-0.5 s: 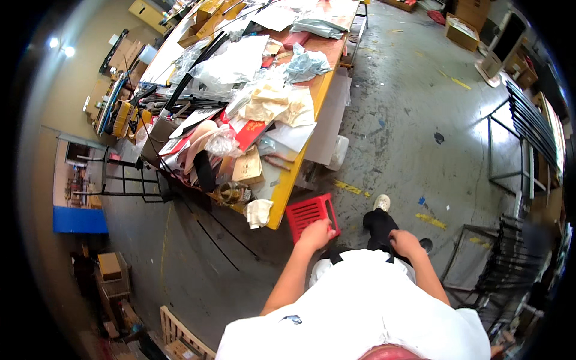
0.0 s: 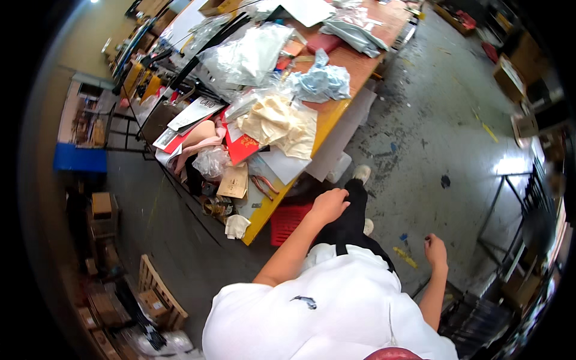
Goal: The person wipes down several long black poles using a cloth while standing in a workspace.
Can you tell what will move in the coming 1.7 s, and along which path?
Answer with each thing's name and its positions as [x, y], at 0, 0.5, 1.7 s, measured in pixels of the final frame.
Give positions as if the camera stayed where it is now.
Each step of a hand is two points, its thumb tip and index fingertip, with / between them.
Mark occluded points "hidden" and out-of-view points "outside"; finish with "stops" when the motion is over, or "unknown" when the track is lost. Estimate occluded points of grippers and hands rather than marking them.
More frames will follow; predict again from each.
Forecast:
left hand: [349, 202]/[346, 195] [337, 101]/[330, 90] [274, 124]/[268, 124]
right hand: [427, 243]/[428, 240] [423, 162]/[423, 160] [425, 124]/[423, 123]

